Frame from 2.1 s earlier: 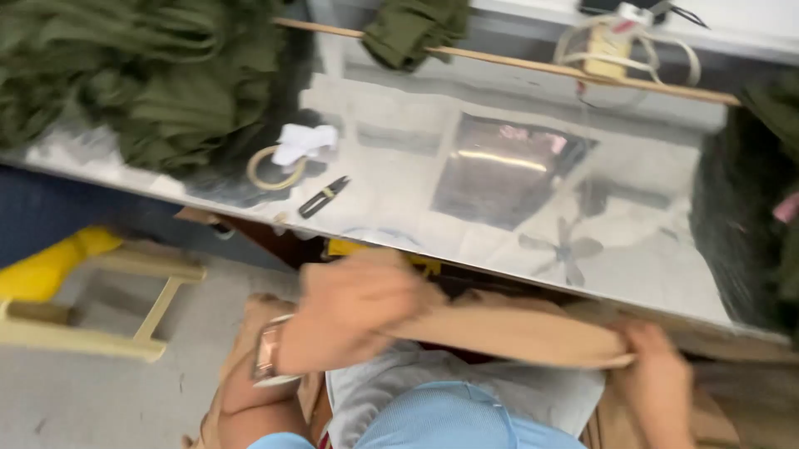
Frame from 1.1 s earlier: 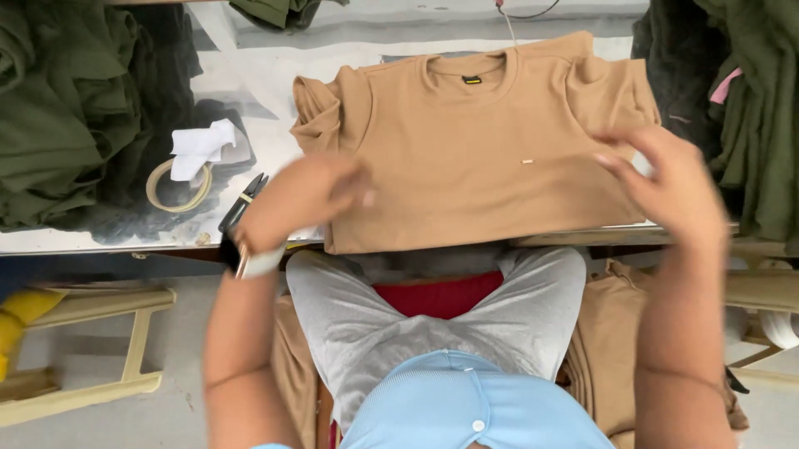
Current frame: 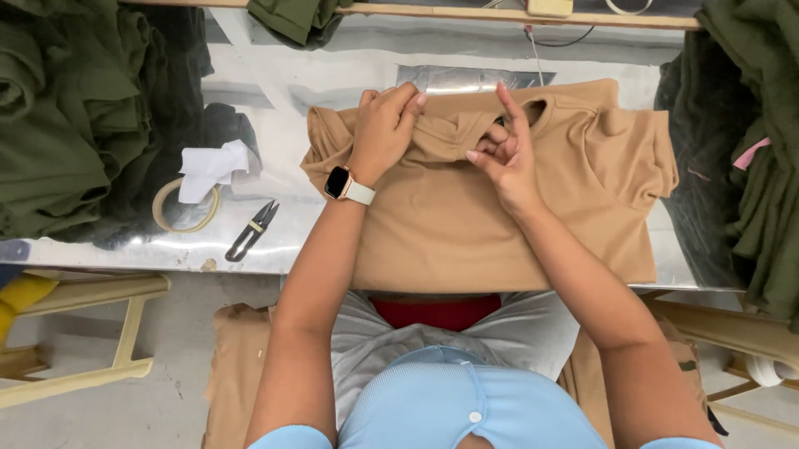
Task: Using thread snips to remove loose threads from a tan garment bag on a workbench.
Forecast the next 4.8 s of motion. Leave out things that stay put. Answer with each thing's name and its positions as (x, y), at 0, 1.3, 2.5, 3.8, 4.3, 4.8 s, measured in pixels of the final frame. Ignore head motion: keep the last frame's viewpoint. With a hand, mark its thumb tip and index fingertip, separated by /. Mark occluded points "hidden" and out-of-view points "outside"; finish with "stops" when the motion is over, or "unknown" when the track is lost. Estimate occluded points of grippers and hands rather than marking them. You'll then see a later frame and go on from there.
tan T-shirt: (484, 202) (482, 199) (488, 188) (488, 188) (488, 188) (470, 226)
black thread snips: (252, 231) (436, 121) hidden hidden (459, 107) (440, 153)
left hand: (425, 95)/(419, 114) (445, 134)/(424, 115) unknown
right hand: (468, 154)/(507, 86) (462, 142)/(470, 110) outside unknown

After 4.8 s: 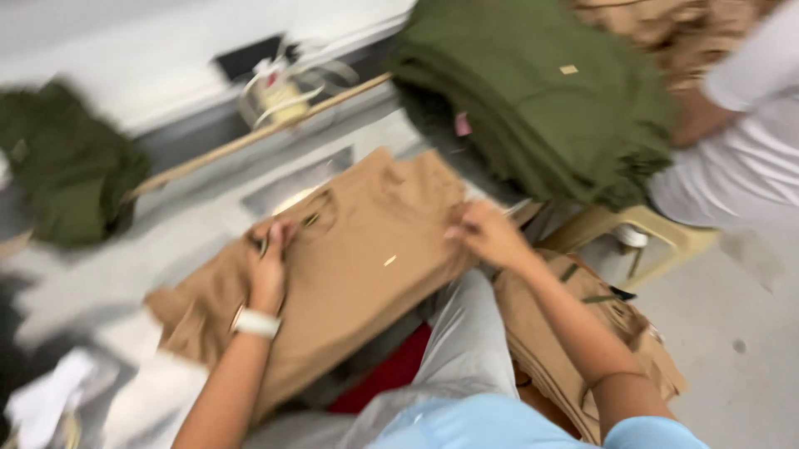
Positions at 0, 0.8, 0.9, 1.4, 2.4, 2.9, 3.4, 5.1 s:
tan T-shirt: (337, 281) (345, 274) (345, 277) (344, 277) (344, 280) (323, 277) (340, 274) (339, 261)
black thread snips: (266, 243) (260, 198) (260, 210) (236, 224) (240, 217) (224, 228) (232, 222) hidden
left hand: (280, 217)/(286, 221) (269, 194)/(263, 191) (271, 204)/(265, 205) (259, 246)/(237, 223) (251, 226)/(236, 219) (243, 233)/(226, 224) (260, 231)/(239, 223) unknown
right hand: (446, 231)/(449, 213) (307, 224)/(299, 211) (311, 234)/(301, 214) (311, 216)/(306, 196) (283, 227)/(275, 227) (272, 229)/(267, 224) (280, 220)/(282, 220) (281, 214)/(278, 217)

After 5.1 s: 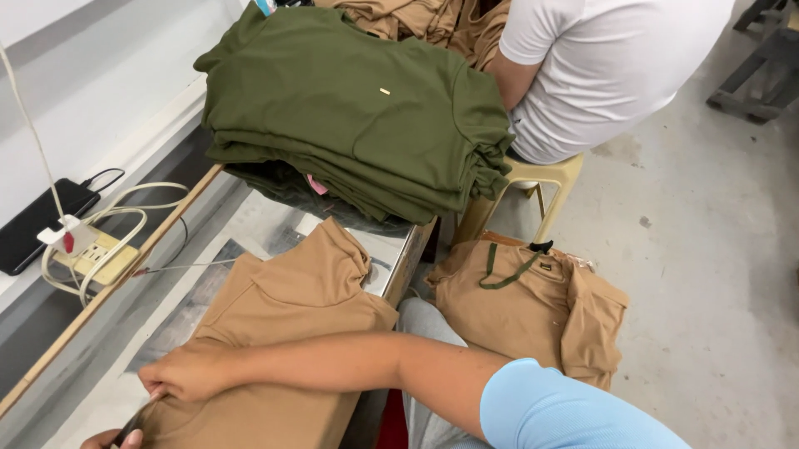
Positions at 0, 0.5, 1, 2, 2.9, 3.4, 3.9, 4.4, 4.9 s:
tan T-shirt: (262, 387) (269, 378) (272, 386) (268, 392) (270, 390) (259, 390) (244, 410) (260, 412) (241, 430)
black thread snips: hidden hidden (141, 424) (148, 413) (149, 410) outside outside outside outside
right hand: (159, 389)/(159, 394) (159, 384)/(160, 387) (154, 393)/(161, 386) (151, 393)/(158, 388) (155, 388)/(159, 388) (139, 384)/(152, 384) (154, 384)/(158, 379) (137, 425)/(141, 399) (169, 439)/(111, 387)

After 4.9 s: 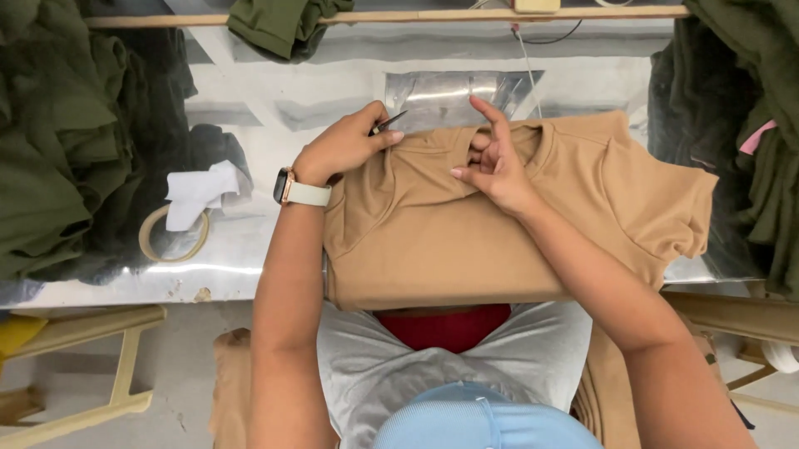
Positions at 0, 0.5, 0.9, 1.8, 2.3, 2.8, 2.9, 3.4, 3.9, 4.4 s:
tan T-shirt: (481, 224) (483, 224) (486, 220) (498, 221) (497, 221) (502, 222) (506, 220) (505, 222) (503, 227) (491, 244)
black thread snips: (383, 125) (367, 126) (359, 110) (426, 109) (420, 106) (492, 123) (515, 137) (501, 131) (497, 133) (499, 200)
left hand: (397, 135)/(383, 133) (391, 163)/(378, 137) (371, 140)/(356, 119) (437, 135)/(427, 115) (437, 131)/(422, 112) (505, 136)/(493, 120) (520, 148)/(508, 134) (513, 137)/(501, 132) (522, 158)/(504, 135) (520, 219)/(515, 207)
right hand: (453, 172)/(479, 96) (456, 172)/(481, 98) (477, 142)/(488, 99) (555, 131)/(552, 123) (564, 128)/(559, 121) (549, 151)/(558, 125) (565, 150)/(562, 127) (573, 159)/(571, 142) (548, 156)/(544, 140) (536, 223)/(538, 211)

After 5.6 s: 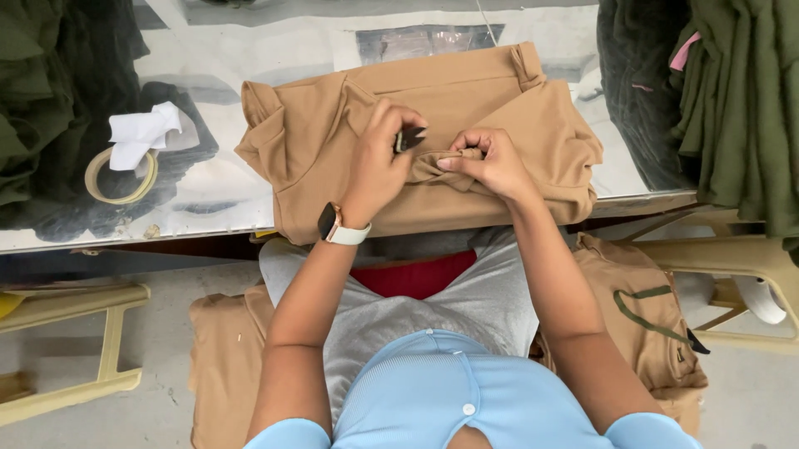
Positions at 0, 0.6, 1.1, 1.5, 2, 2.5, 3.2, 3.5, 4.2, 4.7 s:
tan T-shirt: (422, 162) (421, 167) (420, 158) (420, 157) (422, 156) (421, 157) (421, 155) (421, 155) (420, 156) (400, 156)
black thread snips: (407, 138) (409, 135) (427, 161) (434, 162) (430, 163) (433, 163) (432, 164) (429, 155) (408, 134) (424, 152)
left hand: (415, 147)/(425, 128) (426, 144)/(408, 120) (430, 169)/(421, 155) (436, 168)/(427, 158) (431, 170)/(426, 156) (434, 167)/(428, 158) (432, 170)/(427, 158) (431, 161)/(424, 149) (431, 137)/(429, 134) (437, 159)/(433, 147)

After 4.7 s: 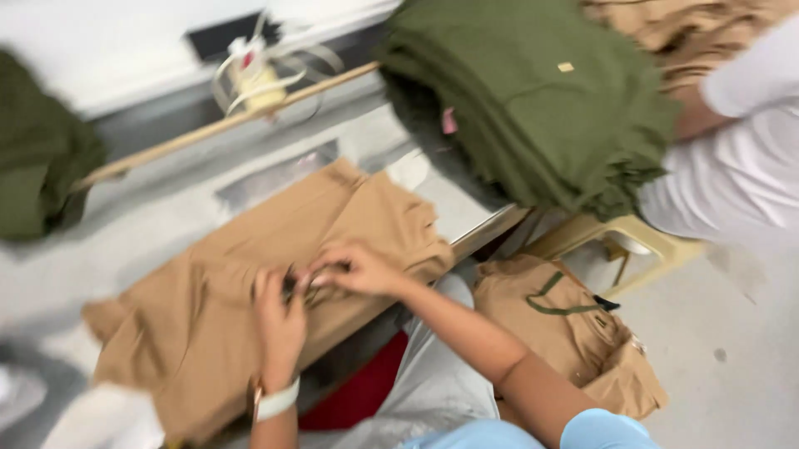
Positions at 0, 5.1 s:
tan T-shirt: (268, 299) (329, 240)
left hand: (304, 284)/(297, 275) (290, 272)/(288, 268)

